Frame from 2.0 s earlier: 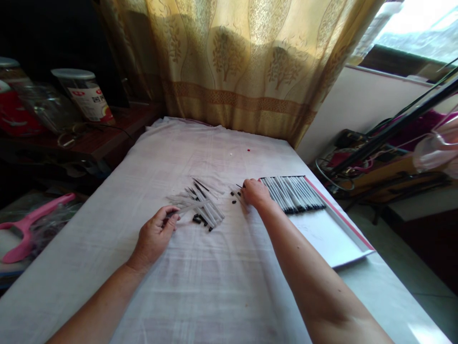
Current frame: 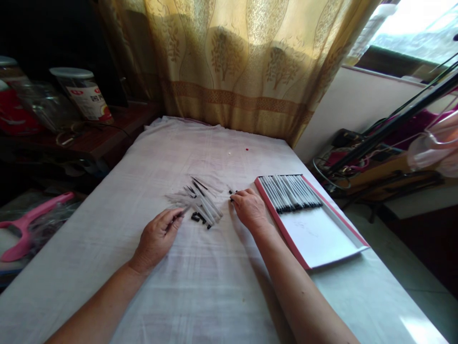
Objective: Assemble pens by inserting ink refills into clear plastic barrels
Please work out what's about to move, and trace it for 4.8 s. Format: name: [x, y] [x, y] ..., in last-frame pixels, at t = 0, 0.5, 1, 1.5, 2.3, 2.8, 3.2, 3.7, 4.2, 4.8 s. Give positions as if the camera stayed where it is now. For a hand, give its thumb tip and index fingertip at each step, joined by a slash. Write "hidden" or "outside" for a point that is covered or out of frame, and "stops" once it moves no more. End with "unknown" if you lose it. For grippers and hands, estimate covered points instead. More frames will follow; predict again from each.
clear pen barrel: [182, 212] [193, 216] [199, 218] [202, 219] stops
small black pen end plug: [232, 200] [225, 212] [222, 215] [222, 217] [222, 219] [222, 221] [223, 220] hidden hidden hidden
left hand: [182, 219]/[185, 212] [185, 223]/[191, 215] [186, 225]/[194, 217] [187, 225]/[194, 218] [187, 225]/[194, 218] [187, 225]/[194, 219] [187, 225]/[194, 219] [190, 226]/[192, 218] [191, 226]/[189, 223] [189, 223]/[187, 221]
right hand: [234, 201]/[230, 201] [226, 211]/[224, 208] [222, 217]/[222, 213] [223, 221]/[220, 216] [222, 223]/[219, 220] [224, 222]/[220, 225] [224, 223]/[220, 222] [225, 222]/[220, 222] [225, 222]/[222, 223] [223, 220]/[221, 228]

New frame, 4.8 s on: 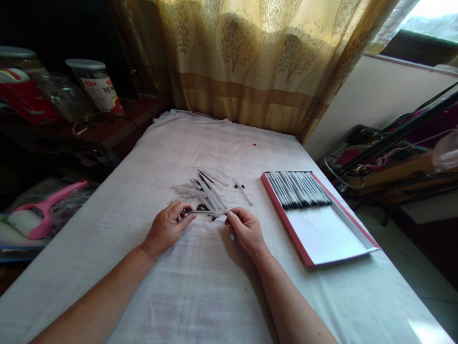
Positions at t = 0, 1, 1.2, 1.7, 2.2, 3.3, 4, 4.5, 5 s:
clear pen barrel: [206, 212] [212, 217] [199, 227] [200, 218] [190, 226] [220, 218] [218, 219] [217, 221] [212, 225]
clear pen cap: hidden hidden hidden [191, 183] [192, 181] [184, 207] [189, 215] [196, 220] [196, 223]
left hand: [194, 214]/[193, 211] [186, 185]/[189, 175] [191, 185]/[193, 174] [195, 186]/[196, 175] [194, 186]/[197, 174] [186, 208]/[184, 205] [193, 217]/[191, 214] [198, 223]/[200, 219] [197, 225]/[197, 224]
right hand: [227, 212]/[226, 220] [223, 225]/[218, 221] [215, 233]/[207, 231] [213, 229]/[205, 225] [208, 231]/[200, 227] [235, 221]/[230, 219] [235, 221]/[231, 221] [233, 224]/[227, 222] [227, 227]/[220, 228]

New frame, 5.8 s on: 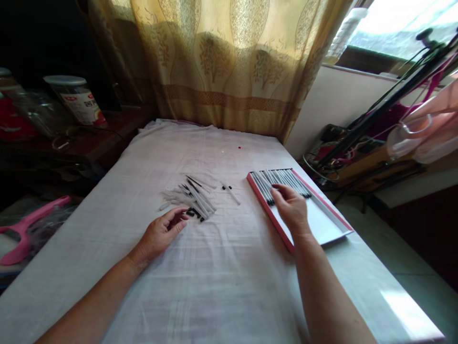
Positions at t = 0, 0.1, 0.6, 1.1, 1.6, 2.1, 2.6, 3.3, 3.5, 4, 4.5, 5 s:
clear pen barrel: [270, 183] [287, 175] [288, 181] hidden hidden hidden hidden hidden hidden hidden hidden hidden
clear pen cap: [263, 175] [278, 165] [282, 173] hidden hidden hidden hidden hidden hidden hidden hidden hidden
clear pen barrel: hidden hidden hidden hidden hidden [178, 210] [174, 210] [175, 202] [177, 202] [183, 216] [180, 211] [189, 211]
black ink refill: hidden hidden hidden hidden [198, 185] [198, 185] [199, 184] [219, 191] [218, 192] [187, 212] hidden hidden
small black pen end plug: [224, 187] [224, 187] [224, 187] [224, 187] [224, 187] [224, 187] [224, 187] [224, 187] [224, 187] [220, 190] [216, 192] [210, 205]
left hand: [186, 222]/[187, 210] [186, 222]/[187, 212] [187, 223]/[188, 217] [187, 222]/[189, 217] [184, 222]/[188, 215] [173, 215]/[176, 210] [168, 211]/[170, 206] [165, 209]/[166, 205] [165, 209]/[167, 205] [179, 219]/[183, 214] [175, 216]/[178, 210] [177, 218]/[183, 213]
right hand: [271, 189]/[270, 188] [288, 183]/[288, 183] [287, 184]/[287, 185] [254, 184]/[251, 185] [235, 200]/[232, 200] [212, 194]/[208, 196] [211, 188]/[210, 189] [238, 189]/[236, 188] [237, 190]/[235, 189] [211, 199]/[204, 192] [215, 194]/[213, 194] [211, 208]/[209, 205]

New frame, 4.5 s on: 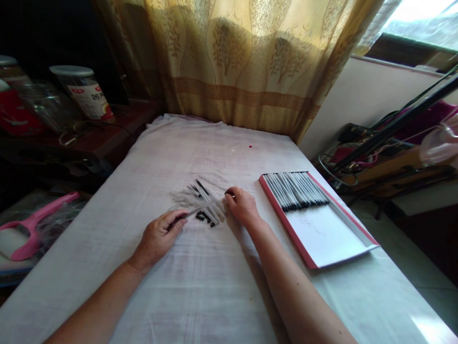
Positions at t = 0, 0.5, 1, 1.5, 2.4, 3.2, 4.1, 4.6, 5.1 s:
clear pen barrel: [189, 215] [199, 216] [199, 217] [202, 217] [204, 219] [202, 220] [202, 219] [205, 221] [207, 221]
small black pen end plug: [226, 195] [223, 210] [223, 211] [223, 213] [224, 217] [224, 217] [224, 218] hidden hidden
left hand: [185, 221]/[187, 213] [187, 223]/[192, 217] [187, 223]/[192, 217] [188, 224]/[193, 218] [189, 225]/[195, 219] [191, 226]/[192, 216] [188, 224]/[187, 220] [190, 225]/[189, 222] [193, 221]/[190, 213]
right hand: [226, 197]/[223, 197] [223, 214]/[221, 210] [223, 213]/[221, 210] [225, 216]/[221, 213] [225, 219]/[221, 219] [227, 219]/[223, 219] [226, 219]/[224, 222] [227, 215]/[226, 229] [227, 225]/[224, 223]

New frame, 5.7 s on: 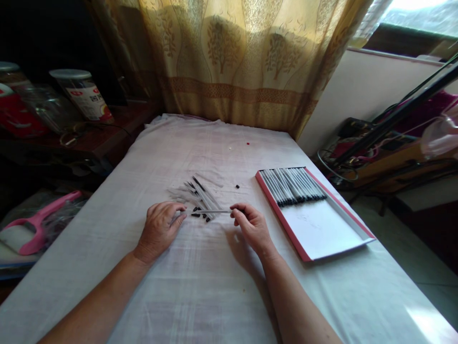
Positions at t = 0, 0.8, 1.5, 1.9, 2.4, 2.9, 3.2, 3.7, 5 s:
clear pen barrel: [213, 211] [209, 219] [238, 199] [317, 180] [312, 179] hidden hidden hidden hidden
clear pen cap: [176, 216] [192, 219] [224, 196] [309, 173] [307, 172] hidden hidden hidden hidden
left hand: [184, 214]/[185, 211] [191, 222]/[196, 216] [192, 220]/[194, 207] [189, 215]/[190, 203] [189, 215]/[190, 205] [188, 215]/[192, 209] [188, 216]/[193, 210] [181, 215]/[185, 211] [180, 213]/[181, 211]
right hand: [233, 210]/[230, 210] [224, 221]/[218, 219] [251, 202]/[245, 200] [322, 183]/[321, 182] [313, 182]/[311, 180] [227, 186]/[226, 182] [225, 186]/[223, 187] [211, 203]/[207, 206] [217, 199]/[218, 198]

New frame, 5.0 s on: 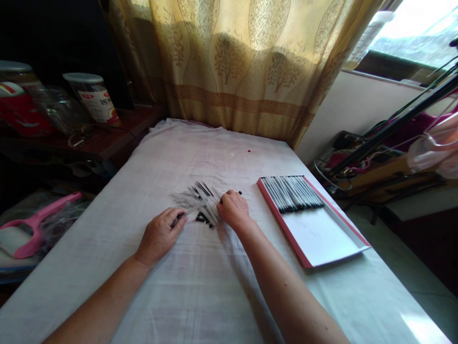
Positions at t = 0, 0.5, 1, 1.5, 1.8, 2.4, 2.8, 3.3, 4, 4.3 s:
clear pen barrel: [189, 212] [188, 212] [192, 209] [194, 211] [194, 212] [198, 217] [195, 217] [199, 219] [203, 221] [203, 221]
black ink refill: [213, 195] [224, 194] [235, 205] [234, 207] [234, 207] [202, 217] hidden hidden hidden hidden
small black pen end plug: [240, 193] [240, 193] [240, 193] [240, 193] [240, 193] [240, 193] [239, 193] [233, 212] [223, 217] [222, 219]
left hand: [186, 217]/[185, 215] [186, 217]/[187, 214] [185, 215]/[186, 211] [186, 217]/[188, 212] [187, 218]/[189, 212] [192, 222]/[195, 217] [190, 222]/[193, 217] [192, 225]/[196, 220] stops
right hand: [221, 204]/[221, 203] [235, 206]/[233, 206] [256, 203]/[251, 201] [254, 204]/[250, 202] [255, 205]/[250, 203] [224, 210]/[219, 208] [240, 193]/[239, 192] [232, 213]/[230, 212] [225, 220]/[222, 216] [225, 221]/[220, 220]

